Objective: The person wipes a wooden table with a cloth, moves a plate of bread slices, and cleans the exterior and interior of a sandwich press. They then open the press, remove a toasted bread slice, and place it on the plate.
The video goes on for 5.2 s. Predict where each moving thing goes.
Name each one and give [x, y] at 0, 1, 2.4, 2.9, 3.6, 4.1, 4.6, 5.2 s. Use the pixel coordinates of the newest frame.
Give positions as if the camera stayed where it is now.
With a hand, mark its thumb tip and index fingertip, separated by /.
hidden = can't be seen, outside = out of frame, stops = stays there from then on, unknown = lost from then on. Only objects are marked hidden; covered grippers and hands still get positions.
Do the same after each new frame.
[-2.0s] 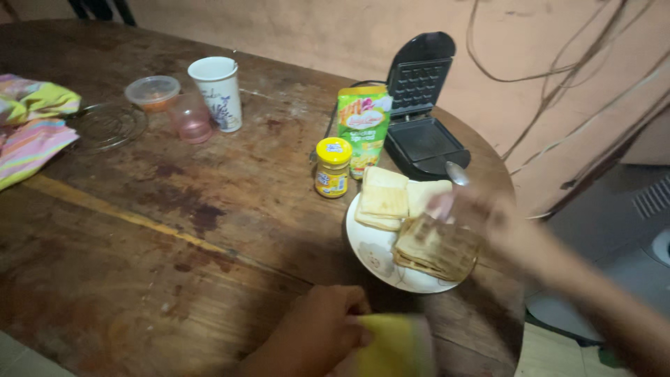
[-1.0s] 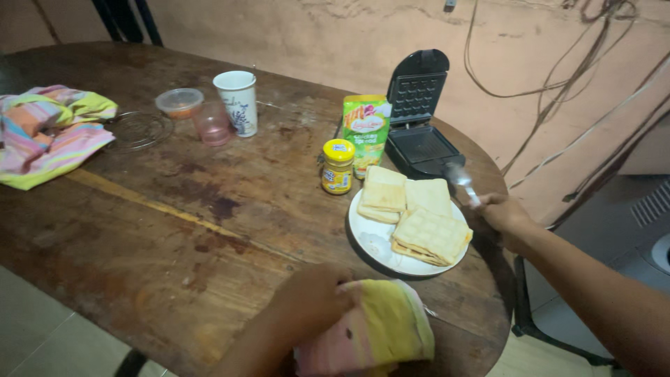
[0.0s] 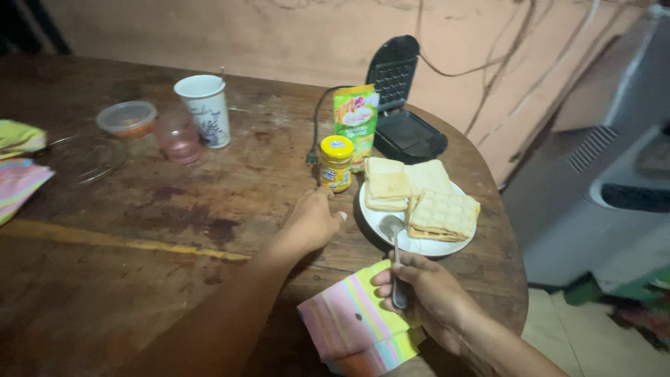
metal tablespoon: [397, 260] [376, 254] stops
small thin piece of toasted bread: [388, 185] [388, 185] [390, 185] [395, 182] [400, 181] [421, 167] [402, 175] [411, 199]
left hand: [345, 214]/[329, 193] [439, 231]/[444, 217] [379, 165]/[371, 159] [400, 178]/[399, 171] [384, 184]/[388, 168] [381, 183]/[377, 171] [388, 180]/[373, 172] [404, 202]/[383, 187]
right hand: [397, 260]/[385, 262] [491, 227]/[486, 221] [399, 175]/[403, 169] [405, 181]/[404, 176] [408, 189]/[409, 170] [439, 164]/[445, 158] [416, 170]/[417, 160] [418, 187]/[411, 179]

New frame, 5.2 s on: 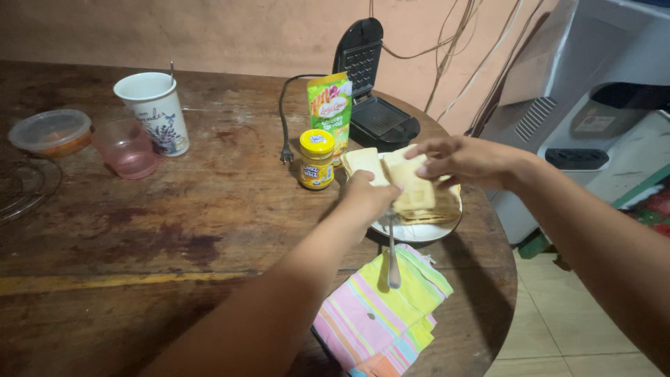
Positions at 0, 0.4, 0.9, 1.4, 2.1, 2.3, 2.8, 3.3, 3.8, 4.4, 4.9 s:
small thin piece of toasted bread: [411, 183] [431, 185] [433, 178] [437, 192] [434, 200] [429, 203] [430, 213] [427, 206] [420, 196] [421, 197] [419, 218]
left hand: [399, 187]/[373, 174] [434, 191]/[425, 183] [425, 178]/[406, 174] [436, 187]/[418, 177] [433, 187]/[437, 194] [424, 194]/[424, 194] [428, 198]/[425, 201] [423, 193]/[421, 195] [416, 186]/[411, 179] [417, 189]/[408, 186] [411, 211]/[402, 192]
right hand: [416, 170]/[404, 162] [447, 177]/[433, 164] [470, 173]/[451, 183] [463, 173]/[446, 183] [452, 187]/[441, 188] [451, 190]/[441, 187] [444, 196]/[437, 196] [463, 191]/[451, 189] [495, 173]/[494, 171] [497, 191]/[497, 189] [539, 137]/[535, 139]

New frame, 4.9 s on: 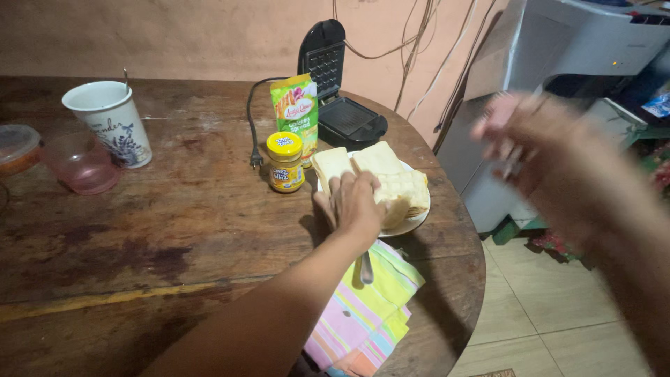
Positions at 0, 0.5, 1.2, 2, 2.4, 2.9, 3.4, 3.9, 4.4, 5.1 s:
small pink and yellow striped cloth: [366, 309] [366, 309] [368, 320] [330, 336] [336, 337] [349, 322] [376, 323] [382, 295] [385, 299] [379, 306]
metal tablespoon: [365, 266] [365, 266] [360, 240] [303, 210] [307, 219] stops
left hand: [386, 207]/[377, 188] [354, 146]/[373, 164] [330, 279]/[341, 268] [309, 296]/[304, 276] [311, 307]/[320, 300] [323, 266]/[332, 256] [126, 116]/[118, 105] [284, 166]/[286, 166] [365, 275]/[357, 236] [355, 294]/[362, 286]
right hand: [495, 128]/[493, 130] [437, 229]/[426, 228] [358, 246]/[365, 264] [282, 216]/[269, 226] [280, 229]/[267, 241] [345, 292]/[342, 293] [374, 295]/[376, 302] [377, 259]/[368, 267] [398, 268]/[400, 249] [390, 314]/[374, 283]

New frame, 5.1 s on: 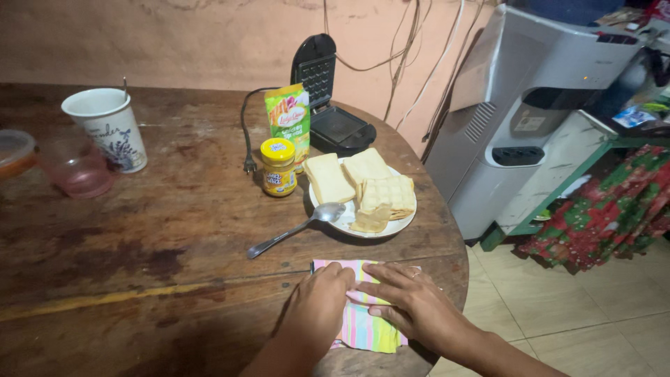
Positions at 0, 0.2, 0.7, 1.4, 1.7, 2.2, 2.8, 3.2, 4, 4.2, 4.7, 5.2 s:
small pink and yellow striped cloth: [364, 306] [364, 306] [355, 305] [404, 249] [321, 333] [472, 245] [475, 173] [431, 129] [406, 118] [392, 109] [379, 106] [375, 114]
metal tablespoon: [297, 228] [297, 228] [297, 228] [299, 221] [303, 223] [295, 211] stops
left hand: [341, 296]/[348, 288] [340, 292]/[347, 288] [331, 291]/[326, 275] [271, 253]/[269, 245] [289, 245]/[285, 238] [432, 220]/[395, 204] [446, 147]/[450, 152] [399, 109]/[404, 109] [378, 98]/[382, 100] [373, 110]/[374, 115] [372, 98]/[357, 107] [370, 108]/[354, 116]
right hand: [375, 314]/[359, 285] [377, 313]/[359, 287] [384, 352]/[355, 311] [431, 271]/[415, 247] [363, 354]/[346, 346] [459, 214]/[448, 218] [474, 141]/[464, 156] [429, 105]/[413, 120] [385, 97]/[378, 113] [376, 84]/[368, 106] [361, 96]/[343, 96] [363, 103]/[347, 113]

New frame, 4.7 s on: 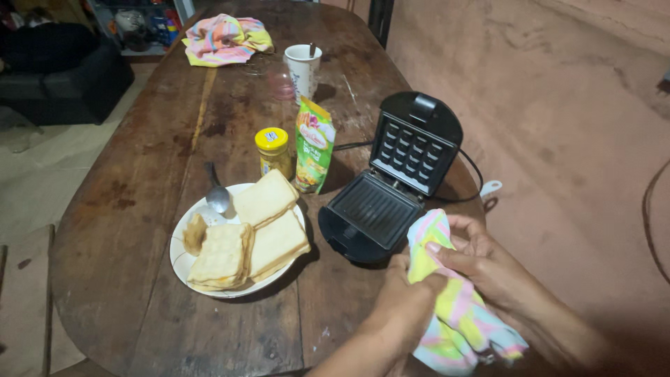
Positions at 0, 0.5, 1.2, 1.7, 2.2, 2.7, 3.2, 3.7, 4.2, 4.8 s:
small pink and yellow striped cloth: [452, 298] [443, 300] [438, 289] [468, 285] [490, 306] [582, 331] outside outside [539, 352] [558, 195]
left hand: [443, 270]/[425, 254] [442, 283]/[428, 265] [431, 293]/[406, 276] [461, 291]/[470, 271] [465, 271]/[455, 268] [508, 289]/[526, 302] [549, 330]/[548, 363] outside/[581, 321] [541, 311]/[520, 277] [439, 181]/[435, 168]
right hand: [428, 243]/[427, 221] [424, 255]/[412, 243] [429, 267]/[436, 249] [501, 268]/[460, 260] [520, 309]/[485, 294] [605, 261]/[563, 276] [610, 292]/[574, 316] outside/[630, 276] [576, 324]/[519, 319] [563, 163]/[550, 175]

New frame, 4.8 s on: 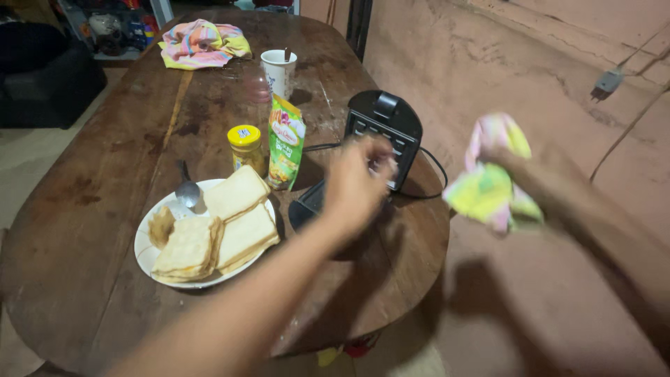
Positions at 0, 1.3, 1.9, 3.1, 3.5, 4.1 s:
small pink and yellow striped cloth: [492, 178] [431, 181] [440, 186] [402, 263] [343, 257] [376, 300]
left hand: [391, 164]/[388, 153] [387, 88]/[384, 86] [387, 85]/[383, 84] [392, 82]/[385, 82] [386, 89]/[388, 85] [386, 91]/[387, 85]
right hand: [494, 150]/[487, 162] [414, 150]/[416, 138] [443, 164]/[453, 157] [398, 236]/[413, 242] [329, 229]/[332, 222] [354, 284]/[356, 280]

